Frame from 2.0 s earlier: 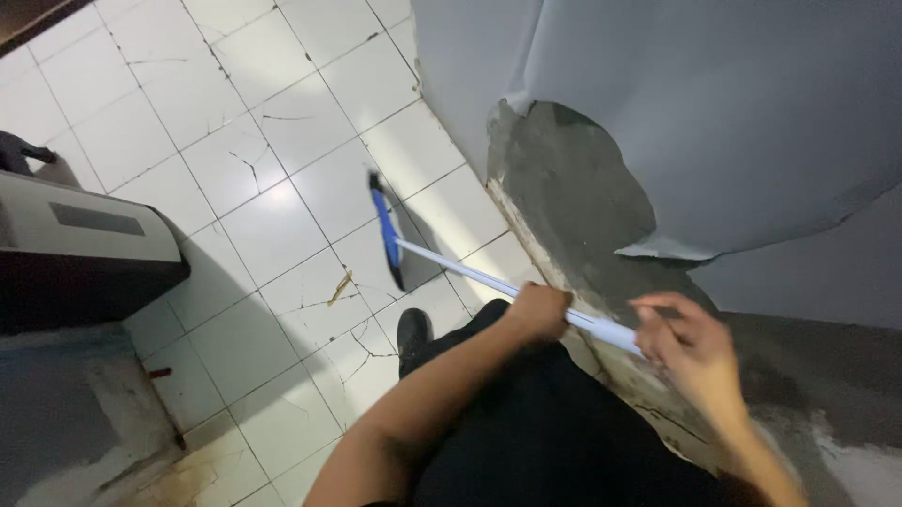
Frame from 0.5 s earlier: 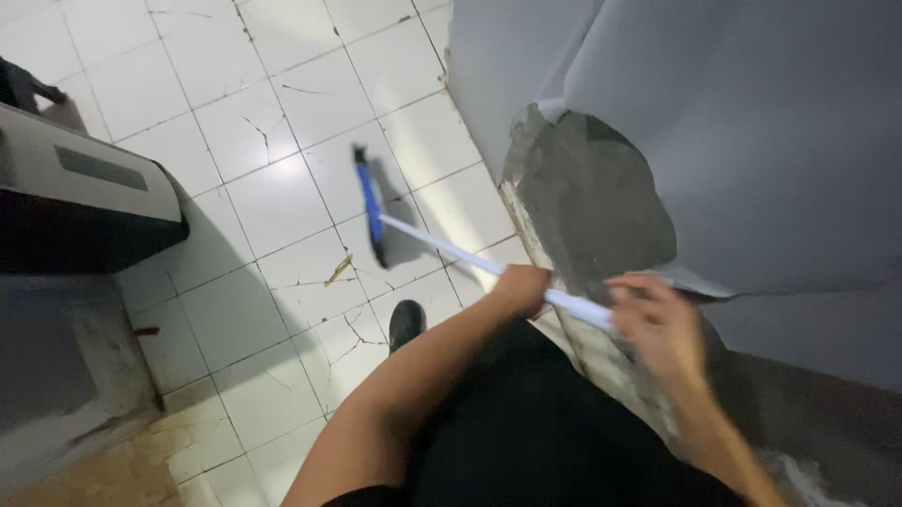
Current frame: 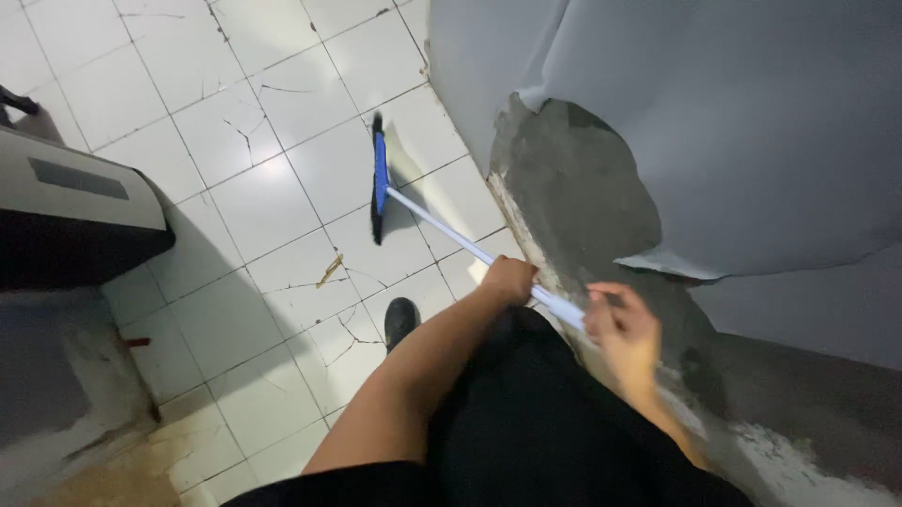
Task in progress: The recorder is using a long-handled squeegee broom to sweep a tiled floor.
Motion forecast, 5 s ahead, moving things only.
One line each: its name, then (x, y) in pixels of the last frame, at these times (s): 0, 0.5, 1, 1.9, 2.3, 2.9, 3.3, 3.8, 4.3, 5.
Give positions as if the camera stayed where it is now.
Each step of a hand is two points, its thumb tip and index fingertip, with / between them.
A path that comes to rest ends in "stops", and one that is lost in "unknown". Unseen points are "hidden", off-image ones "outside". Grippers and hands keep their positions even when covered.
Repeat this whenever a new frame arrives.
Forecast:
long-handled broom with blue head and black bristles: (451, 232) (408, 228) (362, 259) (291, 269) (288, 274) (203, 347) (165, 267) (191, 341) (169, 207) (89, 255)
left hand: (533, 292)/(536, 285) (495, 265)/(494, 263) (453, 303)/(452, 296) (383, 304)/(386, 299) (385, 318)/(392, 312) (320, 327)/(331, 313) (285, 259)/(276, 253) (293, 307)/(289, 297) (280, 192)/(276, 192) (217, 244)/(217, 234)
right hand: (605, 301)/(601, 307) (550, 270)/(548, 263) (490, 301)/(486, 303) (377, 305)/(380, 298) (365, 310)/(368, 303) (252, 298)/(247, 288) (180, 264)/(174, 263) (214, 282)/(210, 282) (189, 139)/(184, 143) (101, 177)/(98, 180)

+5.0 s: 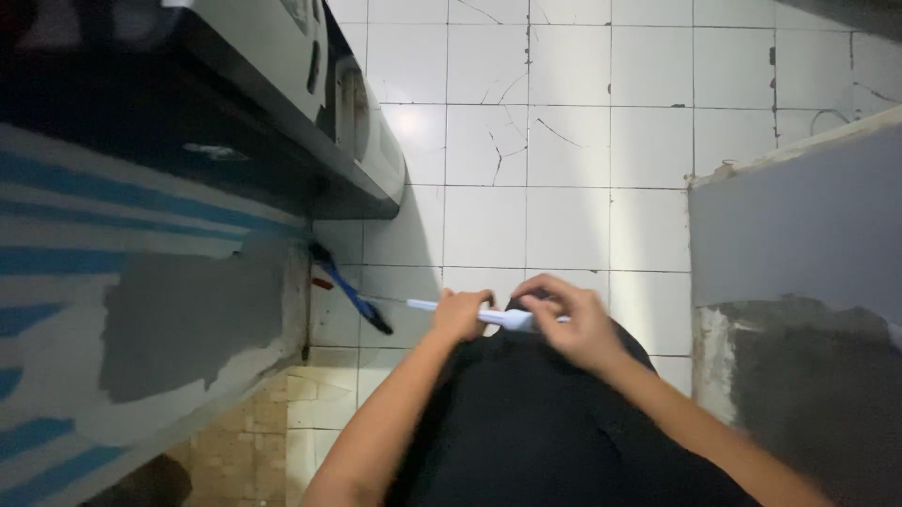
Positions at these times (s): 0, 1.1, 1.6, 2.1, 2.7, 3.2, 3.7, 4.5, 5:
long-handled broom with blue head and black bristles: (420, 304) (438, 303) (433, 327) (408, 338) (431, 327) (496, 238) (489, 268) (564, 250) (614, 273)
left hand: (490, 318)/(491, 305) (516, 352)/(530, 342) (507, 371)/(526, 362) (489, 370)/(500, 359) (510, 360)/(525, 352) (541, 317)/(558, 299) (551, 313)/(565, 304) (619, 302)/(627, 285) (652, 338)/(671, 330)
right hand: (528, 301)/(518, 296) (536, 360)/(530, 348) (536, 386)/(530, 373) (510, 369)/(502, 360) (542, 360)/(533, 351) (531, 338)/(524, 321) (587, 309)/(572, 298) (666, 303)/(653, 290) (743, 358)/(726, 339)

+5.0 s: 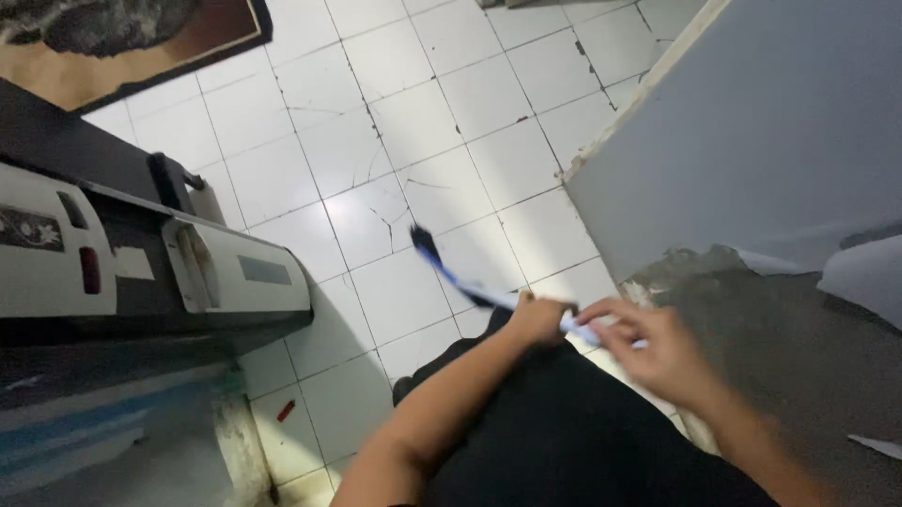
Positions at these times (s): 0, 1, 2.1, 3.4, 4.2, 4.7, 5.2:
long-handled broom with blue head and black bristles: (493, 297) (454, 233) (399, 197) (445, 257) (495, 276) (520, 328) (515, 324)
left hand: (564, 327)/(575, 312) (497, 296)/(500, 284) (427, 276)/(432, 269) (460, 348)/(463, 338) (509, 363)/(510, 356) (529, 412)/(527, 400) (522, 410)/(522, 391)
right hand: (599, 327)/(583, 317) (553, 311)/(547, 303) (459, 260)/(460, 255) (504, 358)/(507, 349) (577, 407)/(581, 396) (622, 468)/(615, 458) (599, 457)/(594, 448)

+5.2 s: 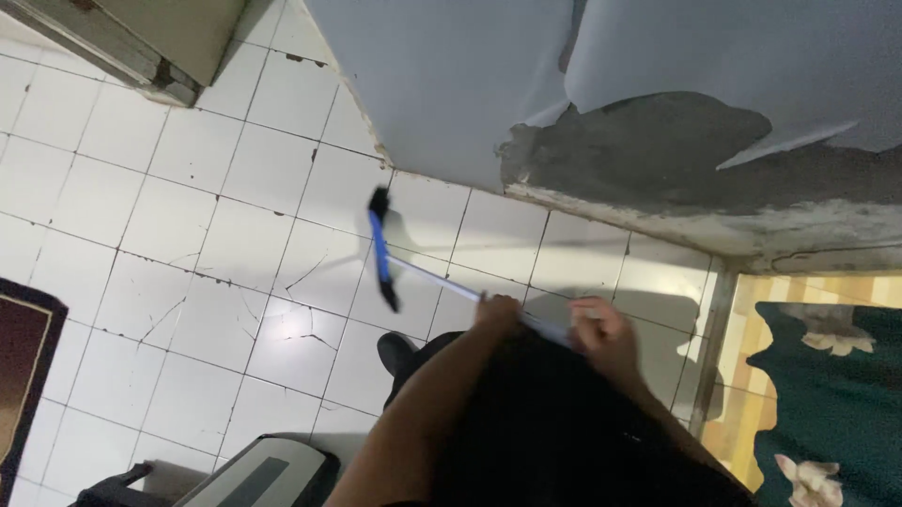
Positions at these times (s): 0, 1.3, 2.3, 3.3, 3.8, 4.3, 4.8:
long-handled broom with blue head and black bristles: (451, 286) (470, 261) (478, 276) (473, 267) (482, 272) (484, 271) (434, 283)
left hand: (526, 326)/(514, 313) (544, 294)/(541, 284) (556, 305)/(551, 302) (547, 306)/(537, 306) (556, 306)/(551, 306) (559, 315)/(552, 313) (512, 329)/(501, 322)
right hand: (581, 314)/(575, 310) (596, 280)/(585, 275) (621, 288)/(608, 277) (617, 295)/(607, 292) (630, 292)/(621, 289) (628, 301)/(617, 295) (554, 321)/(551, 314)

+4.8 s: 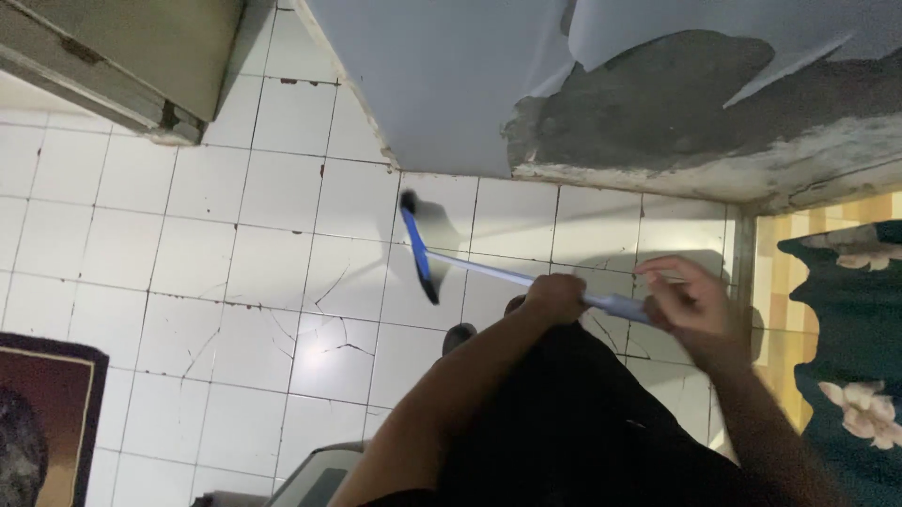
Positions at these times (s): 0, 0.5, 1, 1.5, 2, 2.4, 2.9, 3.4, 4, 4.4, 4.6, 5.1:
long-handled broom with blue head and black bristles: (496, 273) (453, 297) (436, 306) (424, 299) (421, 313) (411, 308) (412, 310) (406, 316) (415, 332) (424, 330) (396, 313) (430, 311)
left hand: (579, 307)/(565, 302) (535, 332)/(521, 327) (517, 350)/(503, 338) (506, 346)/(496, 337) (506, 356)/(497, 346) (496, 353)/(493, 342) (496, 361)/(488, 348) (494, 364)/(492, 354) (498, 374)/(492, 358) (505, 369)/(507, 358) (476, 351)/(482, 340) (509, 347)/(513, 332)
right hand: (637, 284)/(631, 279) (572, 318)/(566, 311) (543, 338)/(539, 332) (529, 349)/(532, 338) (532, 352)/(530, 343) (525, 353)/(522, 343) (521, 363)/(521, 352) (515, 369)/(514, 368) (503, 370)/(500, 360) (527, 367)/(523, 359) (493, 353)/(490, 345) (537, 344)/(532, 335)

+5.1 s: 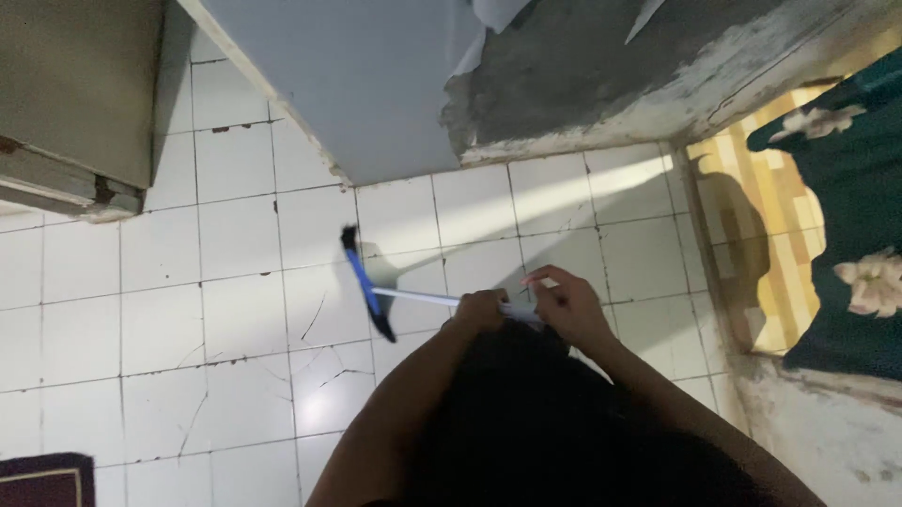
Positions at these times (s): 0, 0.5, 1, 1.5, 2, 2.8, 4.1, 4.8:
long-handled broom with blue head and black bristles: (428, 299) (491, 278) (549, 263) (588, 265) (633, 261) (597, 264) (573, 265) (557, 266)
left hand: (513, 319)/(512, 305) (572, 303)/(568, 285) (631, 295)/(629, 281) (673, 300)/(668, 292) (711, 293)/(708, 285) (657, 294)/(644, 290) (655, 290)/(646, 286) (656, 267)/(641, 278)
right hand: (540, 287)/(533, 282) (625, 263)/(618, 268) (708, 255)/(696, 255) (759, 262)/(745, 260) (812, 261)/(802, 271) (760, 261)/(768, 242) (764, 254)/(751, 249) (739, 226)/(724, 229)

